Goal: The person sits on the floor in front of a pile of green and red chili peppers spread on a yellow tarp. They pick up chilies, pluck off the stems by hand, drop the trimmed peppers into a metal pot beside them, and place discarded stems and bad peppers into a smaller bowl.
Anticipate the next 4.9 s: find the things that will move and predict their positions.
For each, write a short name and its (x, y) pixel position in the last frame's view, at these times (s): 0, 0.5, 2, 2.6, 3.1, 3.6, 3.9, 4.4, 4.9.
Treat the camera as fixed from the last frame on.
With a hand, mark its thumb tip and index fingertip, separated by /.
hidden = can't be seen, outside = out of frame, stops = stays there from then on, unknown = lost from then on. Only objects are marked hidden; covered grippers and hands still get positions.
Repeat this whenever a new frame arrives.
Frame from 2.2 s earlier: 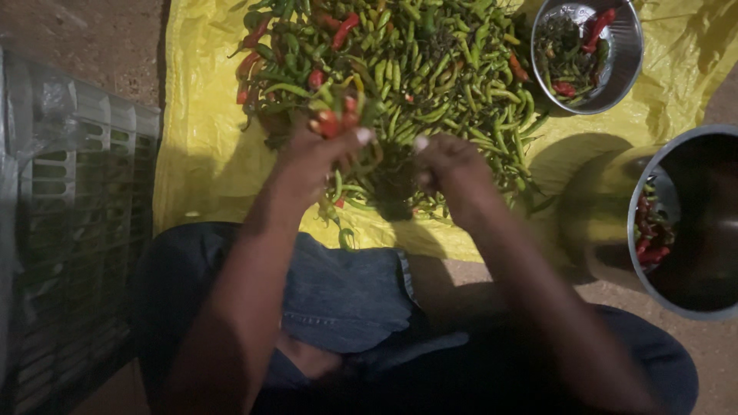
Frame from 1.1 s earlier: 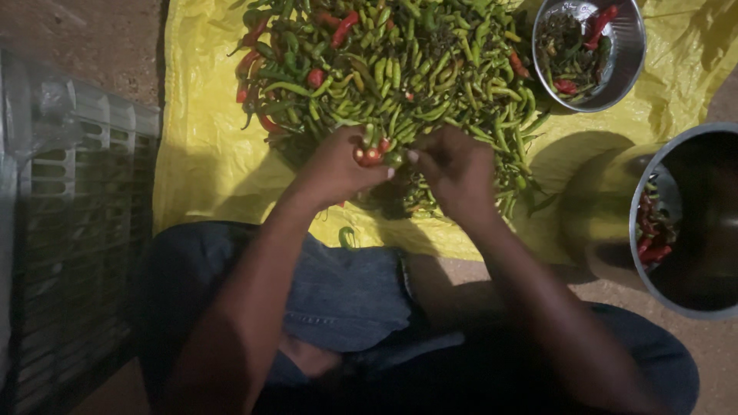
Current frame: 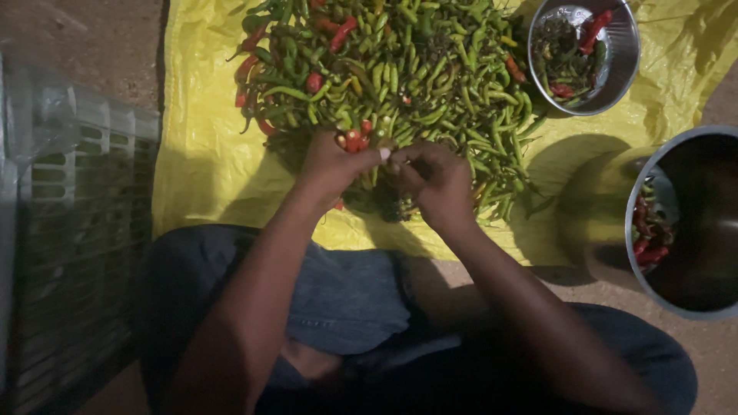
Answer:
handful of red and green chilies: (360, 138) (370, 144) (654, 234) stops
handful of red and green chilies: hidden hidden hidden hidden hidden (235, 64) (249, 65) (205, 52) hidden
left hand: (384, 153)/(379, 132) (389, 165)/(386, 145) (732, 256)/(732, 262) (248, 66)/(248, 50) (285, 98)/(290, 80) (235, 61)/(224, 57) (261, 69)/(243, 71) (237, 49)/(225, 43) (282, 135)/(278, 104)

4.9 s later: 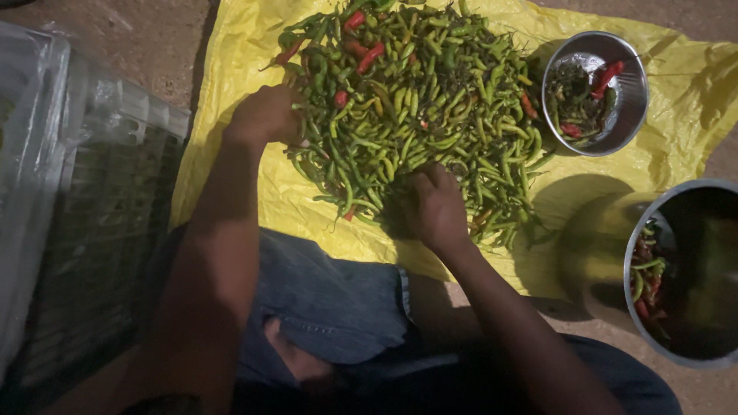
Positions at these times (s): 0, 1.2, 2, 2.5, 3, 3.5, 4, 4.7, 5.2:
handful of red and green chilies: hidden (324, 86) (375, 93) (364, 179) (394, 184) (380, 181) (399, 198) (394, 170) (389, 184)
dark withered chili: hidden hidden hidden (401, 172) (439, 175) (642, 53) (624, 60) stops
left hand: (299, 144)/(299, 115) (330, 78)/(335, 82) (385, 113)/(388, 99) (386, 150)/(381, 146) (420, 196)/(416, 189) (397, 168)/(403, 163) (416, 184)/(417, 182) (406, 160)/(398, 154) (405, 154)/(397, 158)
right hand: (404, 196)/(407, 182) (400, 196)/(406, 184) (399, 196)/(405, 184) (435, 159)/(429, 165) (424, 185)/(423, 185) (589, 133)/(622, 121) (434, 178)/(426, 170) (421, 180)/(423, 195) (419, 186)/(427, 157)

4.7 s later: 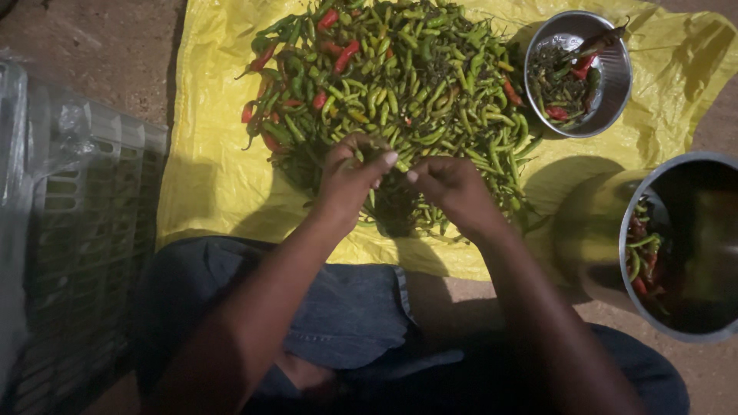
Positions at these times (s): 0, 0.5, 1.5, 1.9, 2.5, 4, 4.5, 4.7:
handful of red and green chilies: (383, 168) (379, 183) (378, 189) (377, 184) (385, 194) (371, 180) (398, 162) (397, 163)
left hand: (394, 157)/(385, 152) (392, 151)/(385, 155) (389, 145)/(412, 149) (384, 142)/(405, 150) (395, 148)/(420, 148) (355, 128)/(381, 157) (386, 145)/(403, 147) (402, 152)/(415, 141)
right hand: (411, 176)/(414, 191) (409, 182)/(415, 152) (409, 170)/(411, 184) (433, 150)/(436, 167) (469, 146)/(467, 146) (386, 206)/(390, 199) (407, 169)/(413, 182) (411, 166)/(415, 181)

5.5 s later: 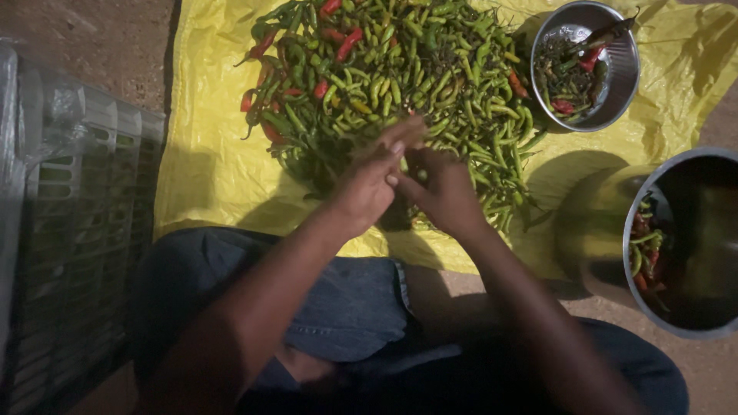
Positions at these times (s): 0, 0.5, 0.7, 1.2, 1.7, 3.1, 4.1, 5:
handful of red and green chilies: (415, 173) hidden hidden hidden (650, 231) stops
handful of red and green chilies: hidden hidden hidden hidden hidden (376, 133) (241, 101) (315, 113)
left hand: (397, 148)/(418, 124) (377, 187)/(365, 177) (378, 204)/(362, 191) (404, 188)/(395, 184) (406, 177)/(397, 174) (412, 164)/(412, 160) (253, 109)/(229, 113) (325, 113)/(325, 109)
right hand: (393, 178)/(404, 166) (644, 146)/(677, 122) (649, 182)/(675, 156) (521, 154)/(522, 137) (466, 173)/(461, 165) (432, 167)/(442, 175) (446, 150)/(457, 149) (432, 161)/(442, 155)

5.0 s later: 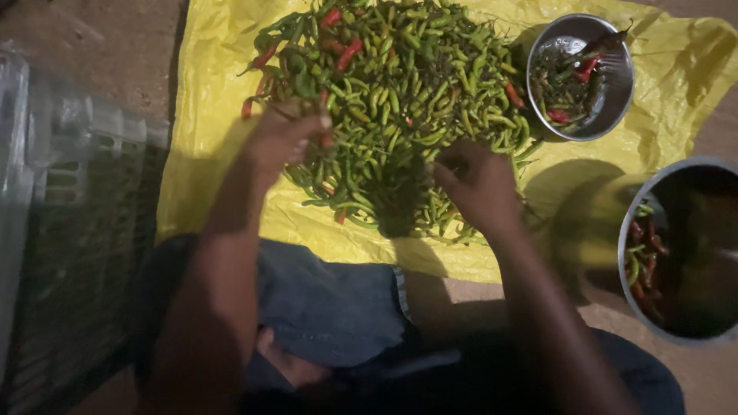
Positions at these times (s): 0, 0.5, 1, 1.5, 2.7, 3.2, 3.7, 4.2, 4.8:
handful of red and green chilies: (316, 121) (383, 147) (386, 157) (383, 151) (374, 177) (312, 124) (369, 163) (322, 121) (328, 136)
left hand: (326, 121)/(325, 117) (395, 153)/(397, 142) (401, 155)/(401, 157) (391, 141)/(396, 148) (384, 136)/(390, 166) (314, 129)/(304, 115) (397, 158)/(401, 151) (325, 102)/(326, 98) (336, 147)/(323, 133)
right hand: (431, 169)/(440, 163) (410, 176)/(410, 187) (422, 169)/(421, 189) (424, 158)/(443, 157) (403, 195)/(409, 196) (407, 178)/(419, 173) (405, 178)/(409, 177) (440, 158)/(450, 176) (419, 187)/(437, 182)

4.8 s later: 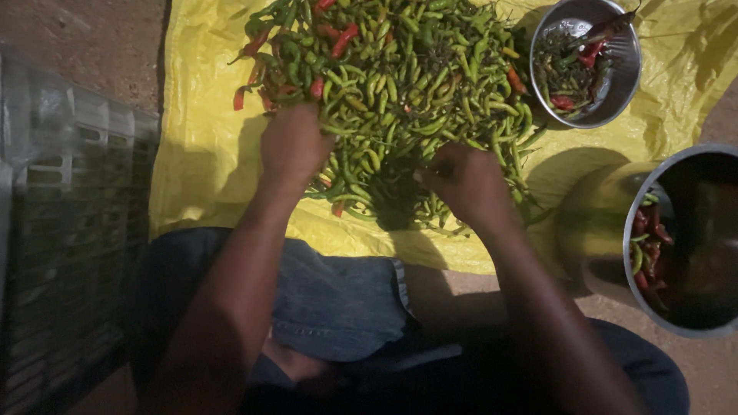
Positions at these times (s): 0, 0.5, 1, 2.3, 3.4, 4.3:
handful of red and green chilies: (325, 127) (346, 135) (329, 109) (334, 113) (344, 154) (344, 150)
long red chili: (344, 40) (344, 40) (344, 40) (339, 86) (394, 148) (393, 149)
left hand: (333, 138)/(319, 123) (382, 147)/(377, 143) (362, 112)/(356, 112) (360, 126)/(347, 93) (373, 140)/(384, 138) (377, 142)/(377, 139)
right hand: (419, 177)/(437, 173) (405, 177)/(408, 167) (618, 88)/(609, 82) (474, 118)/(471, 115) (405, 173)/(413, 161) (398, 173)/(413, 171)

